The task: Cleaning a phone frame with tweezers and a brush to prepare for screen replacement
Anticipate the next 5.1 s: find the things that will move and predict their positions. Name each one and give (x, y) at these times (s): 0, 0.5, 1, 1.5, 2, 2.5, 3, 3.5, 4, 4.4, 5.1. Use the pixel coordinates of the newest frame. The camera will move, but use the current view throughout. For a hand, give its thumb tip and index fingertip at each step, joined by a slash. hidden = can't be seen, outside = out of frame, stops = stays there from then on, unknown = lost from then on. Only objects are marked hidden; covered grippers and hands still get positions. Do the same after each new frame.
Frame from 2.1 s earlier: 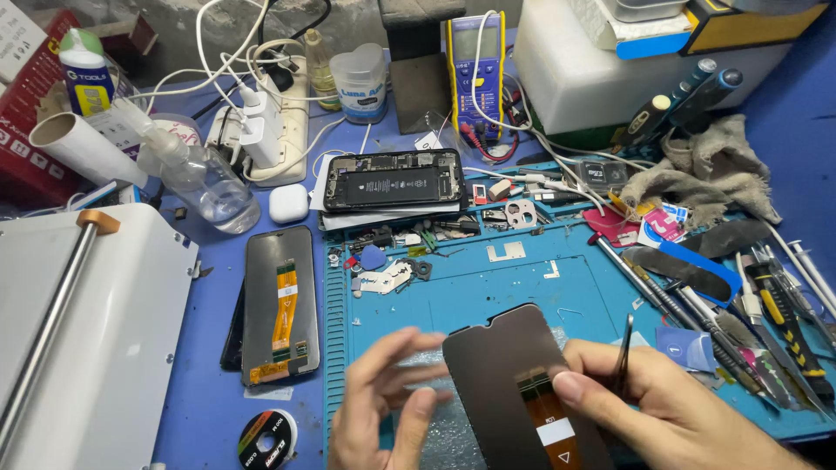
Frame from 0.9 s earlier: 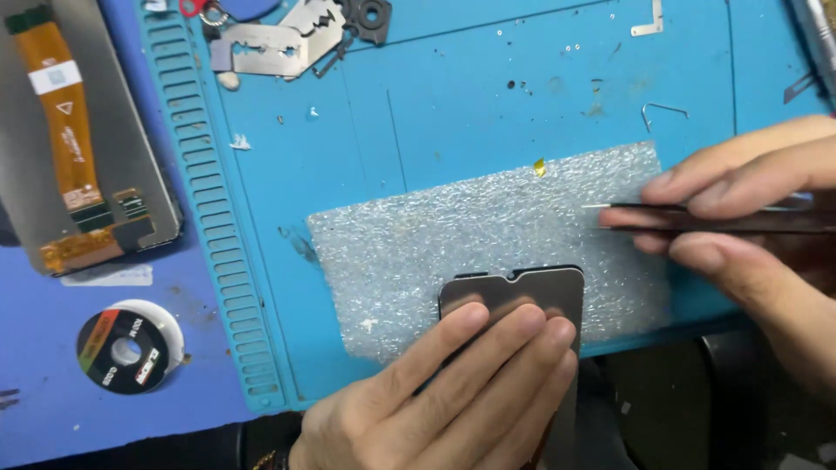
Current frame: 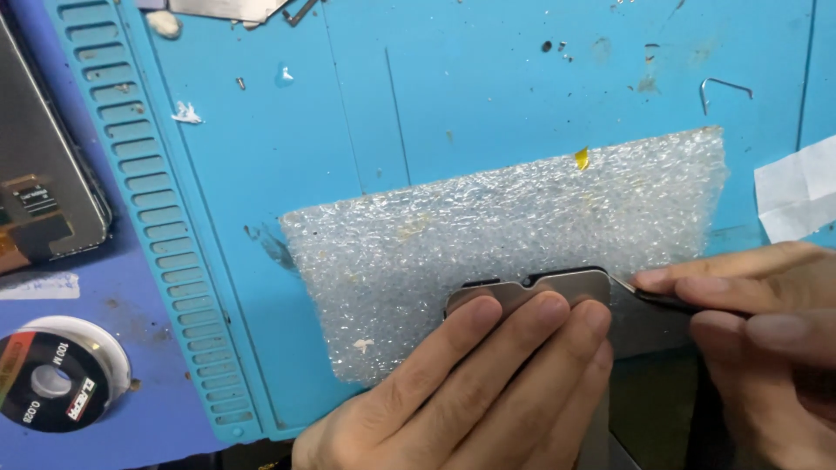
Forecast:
cracked phone screen with orange flex cable: (529, 405) (518, 409) (516, 403) (514, 411) (513, 424) (502, 418) (498, 424) (501, 424) (501, 428) (502, 434) (482, 435)
black tweezers: (731, 312) (742, 317) (745, 315) (743, 305) (749, 265) (722, 268) (725, 253) (723, 255) (723, 254) (713, 251) (709, 243)
left hand: (578, 396)/(611, 348) (570, 394)/(601, 345) (569, 388)/(596, 335) (566, 387)/(588, 348) (562, 392)/(585, 355) (535, 396)/(570, 359) (539, 417)/(568, 368) (542, 411)/(568, 370) (544, 400)/(565, 372) (556, 403)/(563, 387) (523, 429)/(543, 387)
right hand: (720, 321)/(752, 325) (735, 326)/(741, 324) (723, 313)/(704, 292) (748, 310)/(766, 311) (755, 258)/(781, 251) (742, 298)/(741, 271) (681, 243)/(651, 258) (682, 251)/(656, 259) (686, 248)/(647, 253) (661, 248)/(651, 267) (671, 242)/(641, 249)

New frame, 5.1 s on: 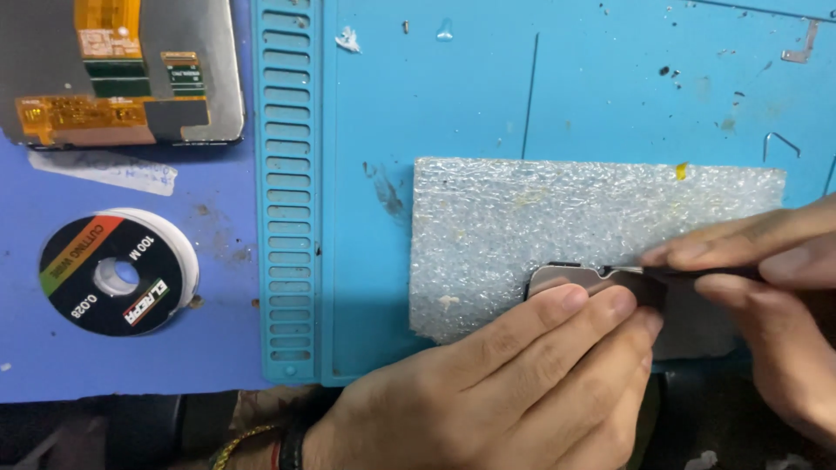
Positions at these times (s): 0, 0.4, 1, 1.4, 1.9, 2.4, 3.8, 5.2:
cracked phone screen with orange flex cable: (575, 398) (580, 402) (574, 396) (571, 393) (572, 396) (569, 410) (564, 413) (588, 405)
black tweezers: (745, 273) (764, 264) (728, 272) (719, 271) (717, 263) (704, 261) (692, 258) (723, 261)
left hand: (629, 391)/(637, 361) (635, 382)/(644, 366) (623, 404)/(636, 359) (618, 409)/(635, 356) (621, 400)/(631, 365) (614, 435)/(630, 364) (608, 432)/(626, 359) (644, 419)/(647, 373)
right hand: (711, 268)/(679, 271) (753, 257)/(724, 254) (701, 260)/(669, 266) (695, 264)/(655, 266) (679, 287)/(632, 265) (663, 269)/(626, 264) (661, 249)/(664, 272) (635, 257)/(677, 264)

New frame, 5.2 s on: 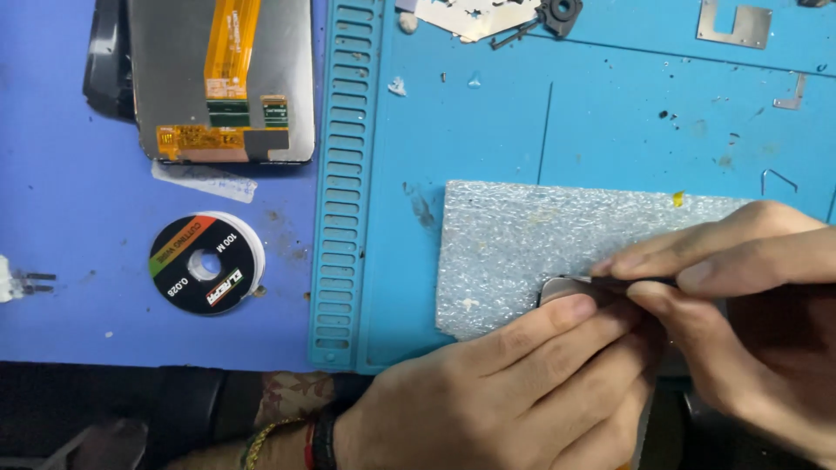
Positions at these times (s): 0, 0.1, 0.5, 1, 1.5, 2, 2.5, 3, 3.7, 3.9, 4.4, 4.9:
cracked phone screen with orange flex cable: (584, 398) (579, 396) (582, 401) (587, 411) (580, 409) (580, 415) outside (747, 437) (784, 466) (775, 457) outside outside
black tweezers: (699, 282) (694, 285) (703, 285) (717, 289) (713, 291) (729, 292) outside outside outside outside outside hidden
left hand: (628, 407)/(636, 375) (622, 414)/(634, 376) (626, 413)/(641, 375) (634, 403)/(648, 367) (625, 403)/(642, 371) (626, 424)/(644, 376) outside outside (812, 352)/(762, 366) (789, 337)/(751, 356) outside unknown
right hand: (628, 277)/(661, 283) (634, 281)/(664, 286) (637, 274)/(664, 286) (636, 284)/(677, 284) (644, 276)/(665, 291) (658, 284)/(702, 284) outside outside/(829, 340) (777, 295)/(752, 320) (772, 291)/(743, 315) outside outside/(763, 268)

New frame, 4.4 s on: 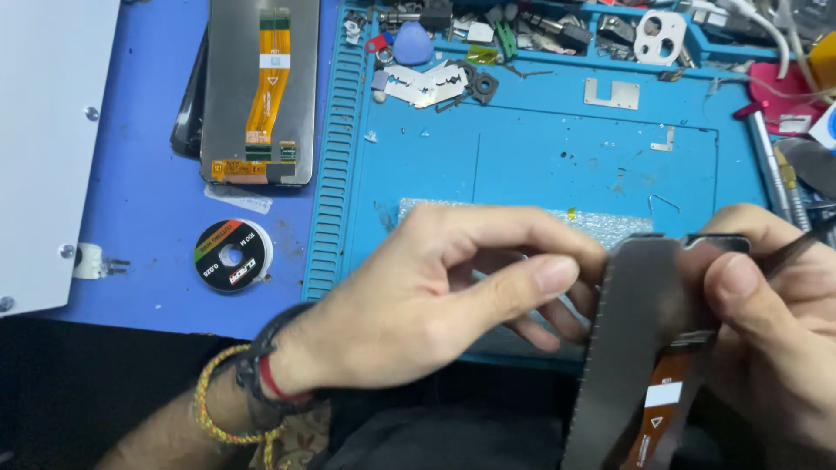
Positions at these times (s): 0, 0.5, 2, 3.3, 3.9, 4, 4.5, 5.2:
cracked phone screen with orange flex cable: (650, 368) (719, 420) (547, 338) (551, 343) (548, 344) stops
black tweezers: (784, 255) hidden (699, 265) (680, 230) (689, 253) (690, 253) (686, 252) (686, 243)
left hand: (573, 274)/(616, 273) (678, 383)/(657, 336) (575, 276)/(571, 264) (570, 289)/(567, 263) (569, 290)/(564, 257) (568, 288)/(564, 254) (570, 286)/(568, 246) (577, 280)/(577, 234)
right hand: (725, 267)/(695, 275) (688, 270)/(628, 265) (722, 257)/(692, 247) (697, 212)/(694, 136) (701, 231)/(662, 232) (703, 234)/(664, 233) (698, 234)/(658, 233) (695, 228)/(658, 239)

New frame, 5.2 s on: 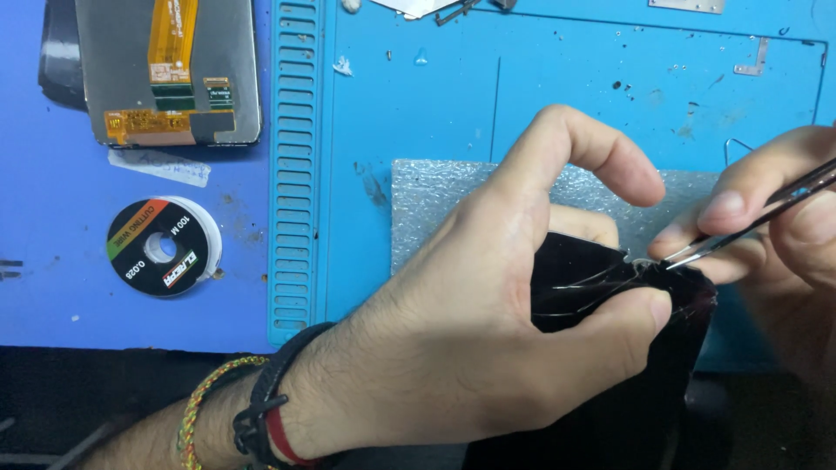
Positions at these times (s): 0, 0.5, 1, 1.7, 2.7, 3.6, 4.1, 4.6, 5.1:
cracked phone screen with orange flex cable: (597, 394) (599, 396) (597, 400) (610, 408) (643, 411) (649, 442) (643, 446) (595, 382) (602, 388)
black tweezers: (771, 209) (772, 214) (773, 210) (821, 199) hidden outside outside (819, 262) (826, 260)
left hand: (661, 299)/(646, 215) (637, 317)/(632, 223) (647, 302)/(648, 201) (656, 307)/(648, 199) (699, 322)/(702, 287) (694, 336)/(676, 296) (716, 327)/(720, 176) (651, 289)/(665, 151) (658, 302)/(681, 172)
right hand: (792, 190)/(725, 203) (797, 191)/(727, 202) (790, 198)/(735, 204) (807, 193)/(831, 131) unknown

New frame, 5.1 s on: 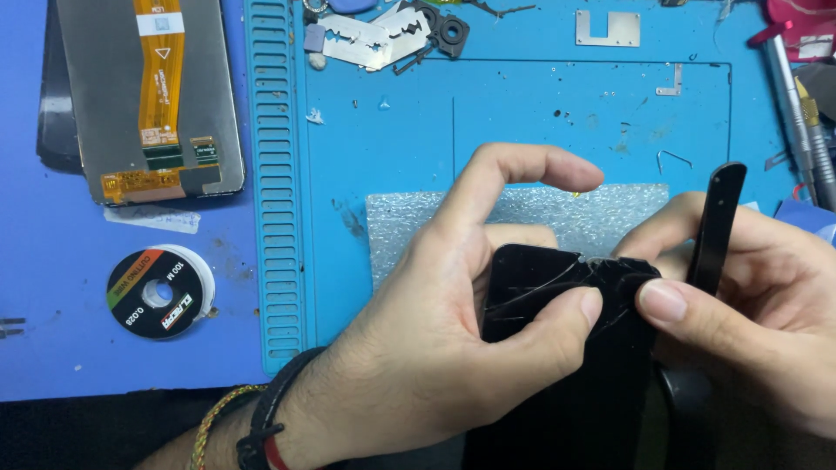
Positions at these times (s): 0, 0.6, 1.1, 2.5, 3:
cracked phone screen with orange flex cable: (564, 383) (583, 375) (595, 375) (588, 389) (585, 386)
black tweezers: (709, 255) outside outside (790, 302) (790, 302)
small white-handled brush: outside outside outside (833, 264) (707, 282)
left hand: (586, 301)/(601, 188) (640, 315)/(629, 273) (625, 319)/(626, 269) (641, 298)/(653, 260) (637, 303)/(616, 306)
right hand: (641, 285)/(619, 284) (765, 265)/(754, 193) (769, 299)/(813, 272) (774, 302)/(756, 293) (697, 299)/(715, 262)

